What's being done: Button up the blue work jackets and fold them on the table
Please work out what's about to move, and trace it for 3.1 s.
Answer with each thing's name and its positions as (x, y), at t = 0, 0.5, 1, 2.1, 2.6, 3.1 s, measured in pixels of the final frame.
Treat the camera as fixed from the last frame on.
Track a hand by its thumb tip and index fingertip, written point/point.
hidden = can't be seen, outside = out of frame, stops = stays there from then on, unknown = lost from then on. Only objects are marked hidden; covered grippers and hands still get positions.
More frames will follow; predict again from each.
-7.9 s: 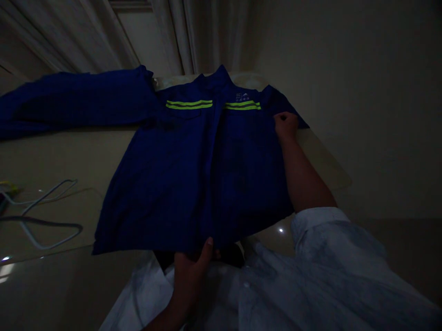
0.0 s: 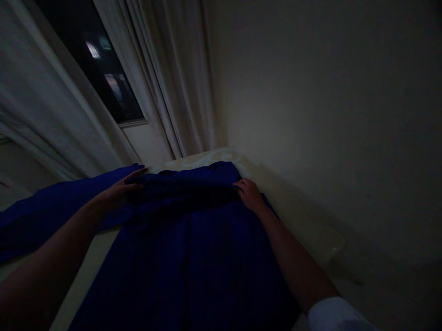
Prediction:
left hand: (148, 189)/(149, 176) (160, 171)/(159, 159) (164, 184)/(157, 184) (131, 181)/(123, 178) unknown
right hand: (233, 189)/(229, 186) (237, 187)/(239, 183) (237, 187)/(240, 177) (228, 193)/(230, 189) stops

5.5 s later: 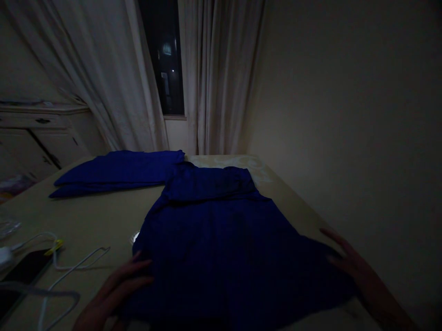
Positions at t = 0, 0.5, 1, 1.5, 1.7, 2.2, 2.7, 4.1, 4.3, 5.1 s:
blue work jacket with green stripes: (221, 239) (207, 193) (225, 223) (230, 225) (227, 230) (228, 228) (220, 225) (263, 195) (263, 184) (263, 178)
right hand: (323, 250)/(319, 229) (256, 196)/(260, 184) (280, 205)/(272, 203) (234, 226)/(233, 212) (237, 202)/(232, 191) (226, 200)/(215, 193) (230, 175)/(226, 172) (237, 211)/(238, 196) (243, 193)/(237, 185) (221, 202)/(220, 192)

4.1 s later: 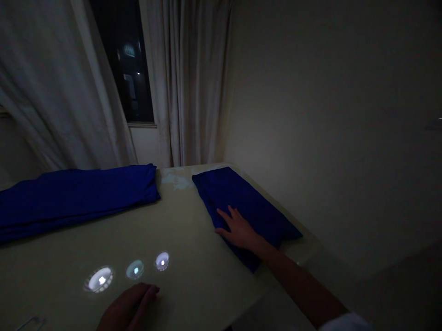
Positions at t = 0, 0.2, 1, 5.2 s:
blue work jacket with green stripes: (245, 210) (243, 195) (244, 188) (244, 188)
blue work jacket with green stripes: (76, 193) (76, 193) (60, 195) (158, 275)
left hand: (150, 296)/(158, 298) (155, 292)/(158, 301) (145, 201)/(146, 197) (107, 245)/(101, 251)
right hand: (219, 230)/(219, 211) (224, 206)/(217, 198) (201, 221)/(199, 209) (234, 246)/(223, 227)

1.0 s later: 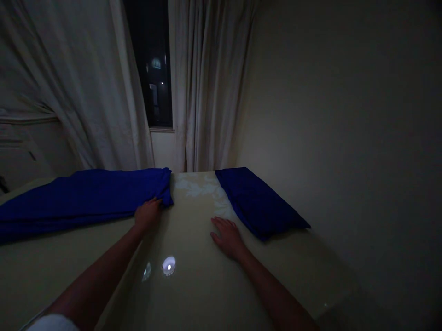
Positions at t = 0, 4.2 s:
blue work jacket with green stripes: (86, 195) (166, 300)
left hand: (159, 206)/(160, 201) (121, 250)/(115, 254)
right hand: (213, 233)/(211, 219) (248, 269)/(236, 244)

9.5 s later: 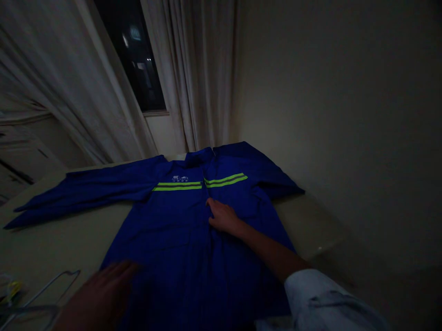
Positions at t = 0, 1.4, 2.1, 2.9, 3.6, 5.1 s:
blue work jacket with green stripes: (200, 234) (202, 223) (202, 224) (202, 229) (204, 233) (203, 234)
right hand: (210, 218)/(207, 210) (206, 196)/(204, 198) (206, 194)/(204, 196) (205, 194)/(204, 196) (206, 195)/(207, 198) (203, 197)/(203, 198)

